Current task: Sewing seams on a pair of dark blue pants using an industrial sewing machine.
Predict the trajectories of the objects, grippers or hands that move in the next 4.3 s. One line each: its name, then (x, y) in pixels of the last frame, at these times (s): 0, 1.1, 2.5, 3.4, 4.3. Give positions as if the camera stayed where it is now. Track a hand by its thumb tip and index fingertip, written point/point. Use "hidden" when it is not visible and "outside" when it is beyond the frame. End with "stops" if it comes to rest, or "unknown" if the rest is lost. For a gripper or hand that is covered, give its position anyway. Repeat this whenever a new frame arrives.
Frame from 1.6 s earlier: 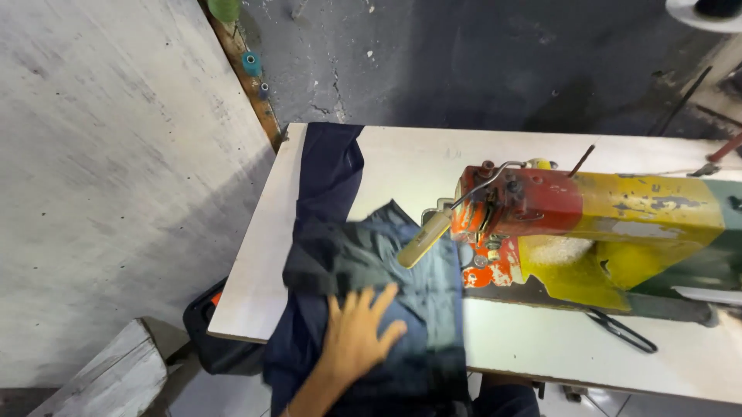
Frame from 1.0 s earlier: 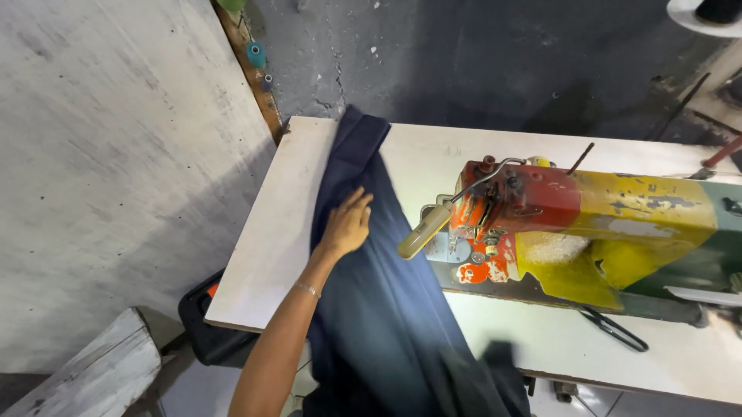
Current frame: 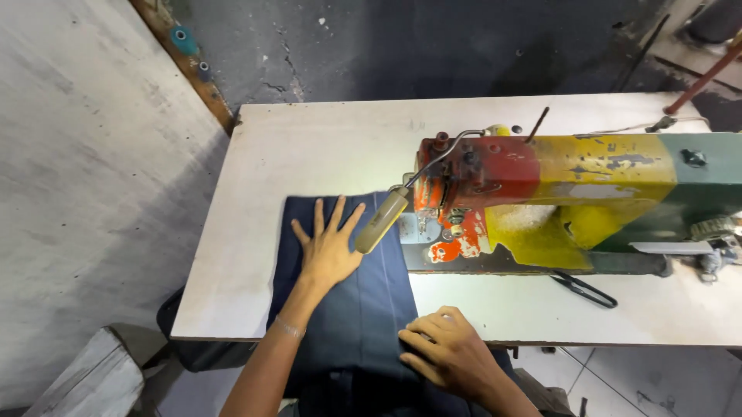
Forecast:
dark blue pants: (348, 301) (381, 321) (383, 316) (382, 309) (383, 308)
left hand: (366, 247)/(362, 206) (412, 280)/(396, 242) (440, 303)/(436, 258) (439, 284)/(432, 240) (422, 325)/(424, 286)
right hand: (400, 353)/(403, 340) (428, 274)/(437, 232) (633, 246)/(641, 253) (629, 244)/(640, 250) (428, 320)/(432, 298)

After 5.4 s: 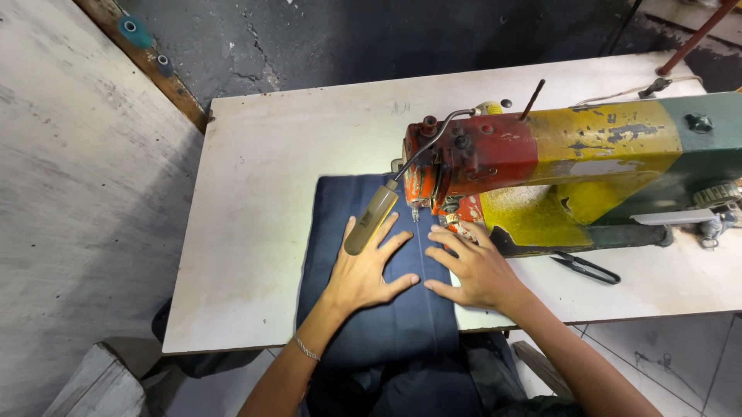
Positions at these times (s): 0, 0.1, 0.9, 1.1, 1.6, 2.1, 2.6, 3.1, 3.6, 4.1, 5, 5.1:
dark blue pants: (378, 290) (378, 286) (372, 293) (380, 315) (380, 310) (377, 306) (374, 286) (376, 291) (379, 294) (375, 287) stops
left hand: (418, 282)/(411, 234) (416, 274)/(408, 228) (333, 366)/(321, 364) (313, 401)/(322, 394) (334, 348)/(322, 323) (424, 306)/(407, 267) (430, 317)/(410, 269) (429, 314)/(409, 269) (432, 324)/(416, 269) (426, 298)/(415, 248) (427, 301)/(415, 257) (426, 299)/(412, 256)
right hand: (425, 284)/(426, 252) (425, 278)/(424, 245) (437, 357)/(438, 350) (468, 403)/(481, 402) (456, 334)/(460, 329) (422, 299)/(422, 271) (427, 309)/(431, 284) (430, 306)/(432, 287) (429, 320)/(435, 291) (429, 299)/(431, 266) (428, 317)/(437, 296) (427, 315)/(439, 296)

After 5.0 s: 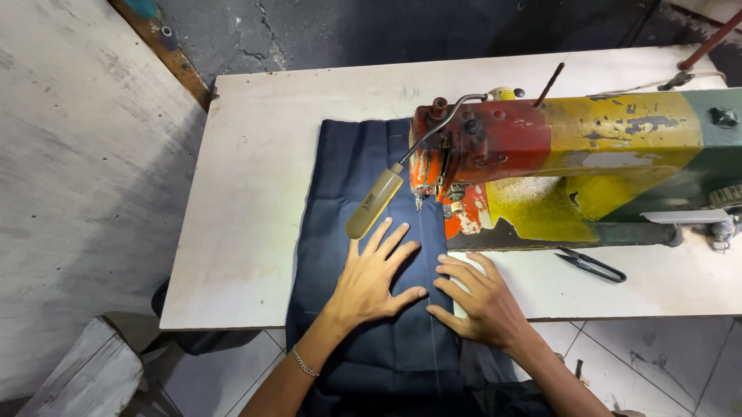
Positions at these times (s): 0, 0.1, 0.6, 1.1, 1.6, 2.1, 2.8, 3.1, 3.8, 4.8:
dark blue pants: (373, 272) (373, 270) (374, 254) (373, 265) (373, 277) (367, 267) (369, 274) (366, 278) (372, 292) (360, 282)
left hand: (427, 291)/(417, 245) (426, 288)/(414, 244) (421, 253)/(410, 211) (331, 379)/(304, 354) (276, 382)/(264, 370) (369, 294)/(354, 252) (442, 345)/(444, 313) (397, 271)/(385, 235) (396, 271)/(385, 240) (447, 391)/outside
right hand: (428, 307)/(437, 286) (427, 304)/(439, 286) (428, 274)/(436, 254) (440, 355)/(455, 331) (449, 398)/(432, 379) (473, 363)/(472, 342) (432, 255)/(432, 240) (427, 254)/(429, 239) (489, 179)/(497, 188) outside/(407, 396)

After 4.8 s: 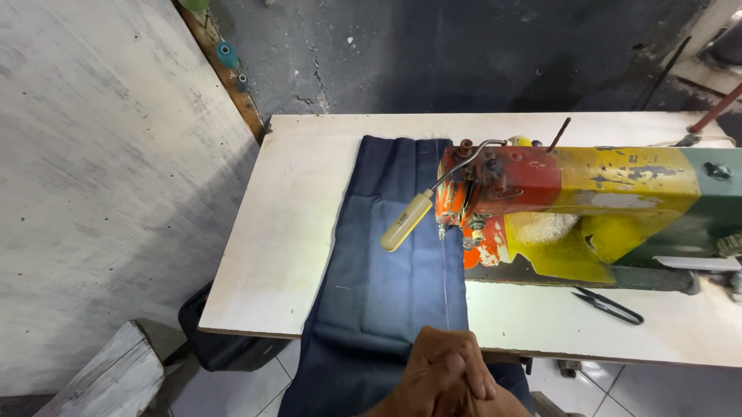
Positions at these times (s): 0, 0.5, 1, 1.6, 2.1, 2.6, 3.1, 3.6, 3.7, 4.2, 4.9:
dark blue pants: (392, 284) (392, 284) (392, 284) (392, 284) (392, 284) (395, 280) (397, 268) (397, 263) stops
left hand: (466, 361)/(482, 397) (461, 410)/(439, 413) (509, 413)/outside (417, 338)/(446, 305) (404, 332)/(457, 329) (442, 300)/(436, 282) (441, 297)/(440, 271) (444, 278)/(443, 254) (447, 292)/(443, 263) (453, 324)/(459, 290) (382, 297)/(373, 269)
right hand: (417, 396)/(428, 382) (476, 341)/(456, 338) (498, 327)/(440, 344) (430, 328)/(422, 333) (421, 346)/(426, 363) (439, 304)/(447, 289) (433, 309)/(452, 284) (434, 308)/(449, 274) (438, 325)/(451, 293) (448, 333)/(457, 322) (478, 350)/(484, 354)

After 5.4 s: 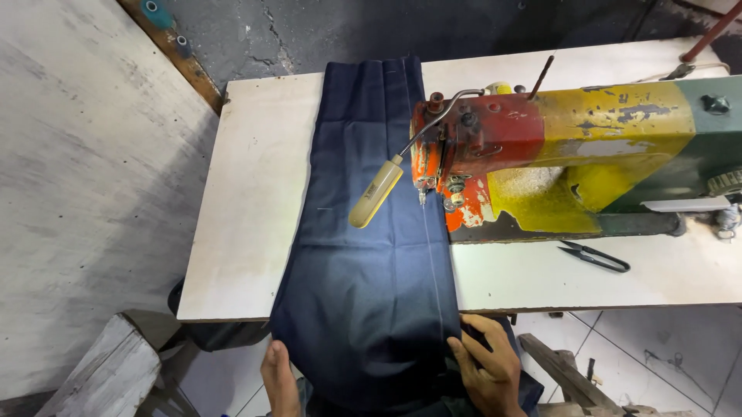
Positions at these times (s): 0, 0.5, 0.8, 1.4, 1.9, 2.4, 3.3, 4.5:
dark blue pants: (371, 249) (370, 248) (370, 243) (369, 242) (370, 238) (371, 237) (374, 238) (371, 232)
left hand: (275, 341)/(280, 327) (241, 315)/(264, 304) (250, 303)/(253, 299) (434, 272)/(423, 243) (437, 293)/(426, 250) (437, 294)/(426, 249) (435, 290)/(421, 249) (429, 256)/(415, 214)
right hand: (452, 338)/(454, 336) (449, 341)/(454, 348) (446, 352)/(465, 359) (435, 269)/(434, 262) (441, 289)/(442, 281) (433, 277)/(444, 279) (425, 265)/(436, 268) (426, 240)/(431, 234)

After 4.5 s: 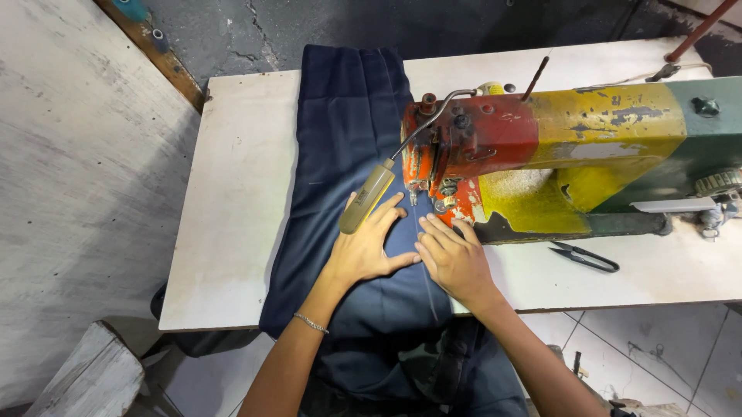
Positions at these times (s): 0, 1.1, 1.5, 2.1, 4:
dark blue pants: (359, 237) (357, 253) (341, 267) (352, 253) (307, 253)
left hand: (419, 261)/(404, 218) (285, 343)/(289, 329) (218, 314)/(225, 288) (264, 376)/(235, 351) (130, 350)/(142, 366)
right hand: (416, 244)/(421, 238) (461, 316)/(430, 296) (429, 316)/(426, 284) (435, 304)/(421, 295) (442, 318)/(405, 305)

